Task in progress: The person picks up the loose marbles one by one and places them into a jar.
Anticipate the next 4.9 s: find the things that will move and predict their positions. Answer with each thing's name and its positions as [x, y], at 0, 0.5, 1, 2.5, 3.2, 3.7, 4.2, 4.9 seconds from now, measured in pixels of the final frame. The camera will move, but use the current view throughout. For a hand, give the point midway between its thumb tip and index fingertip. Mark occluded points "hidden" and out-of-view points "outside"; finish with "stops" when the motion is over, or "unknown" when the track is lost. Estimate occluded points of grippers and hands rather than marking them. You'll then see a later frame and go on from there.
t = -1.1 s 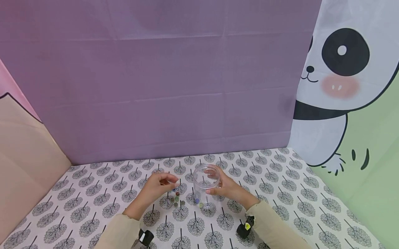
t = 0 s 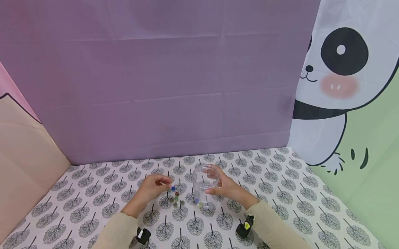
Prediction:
small translucent glass marble: hidden hidden hidden [169, 190] [168, 191] [169, 188] [171, 185] [174, 182]

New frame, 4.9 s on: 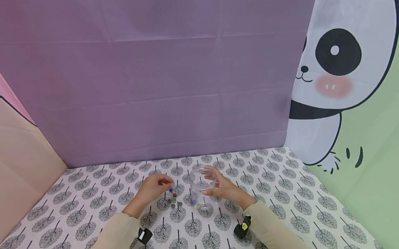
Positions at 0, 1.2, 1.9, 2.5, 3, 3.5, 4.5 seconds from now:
small translucent glass marble: [171, 183] [177, 177] [179, 174] [180, 173] [183, 172] [186, 172] [190, 173]
left hand: [169, 182] [173, 177] [176, 175] [178, 173] [180, 173] [183, 172] [187, 173]

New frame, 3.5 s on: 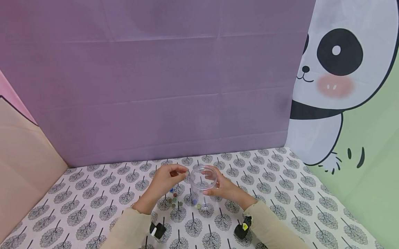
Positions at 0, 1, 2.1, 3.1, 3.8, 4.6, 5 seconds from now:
left hand: [183, 172] [187, 173] [188, 174] [181, 177] [171, 184] [167, 190] [167, 192]

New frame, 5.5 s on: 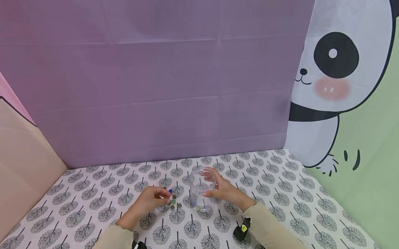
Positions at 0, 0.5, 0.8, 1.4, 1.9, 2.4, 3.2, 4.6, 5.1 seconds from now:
dark green glass marble: hidden hidden hidden hidden [169, 201] [168, 200] [170, 193] [172, 184] [174, 182]
left hand: [166, 197] [165, 200] [166, 200] [166, 201] [166, 201] [165, 199] [167, 191] [170, 183] [172, 181]

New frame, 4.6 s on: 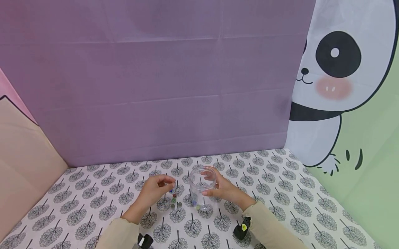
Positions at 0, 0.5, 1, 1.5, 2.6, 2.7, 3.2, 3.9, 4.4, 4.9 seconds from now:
dark green glass marble: [173, 183] [175, 182] [176, 180] [178, 178] [181, 177] [182, 177] [184, 176] [187, 175] stops
left hand: [170, 182] [172, 180] [174, 179] [175, 178] [179, 177] [180, 176] [181, 175] [184, 175] stops

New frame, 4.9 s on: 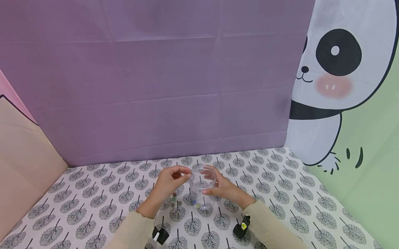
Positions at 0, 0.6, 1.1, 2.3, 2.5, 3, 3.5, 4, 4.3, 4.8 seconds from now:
left hand: [186, 173] [187, 174] [188, 175] [181, 176] [179, 177] [176, 178] [173, 179] [171, 179] [169, 179] [167, 179]

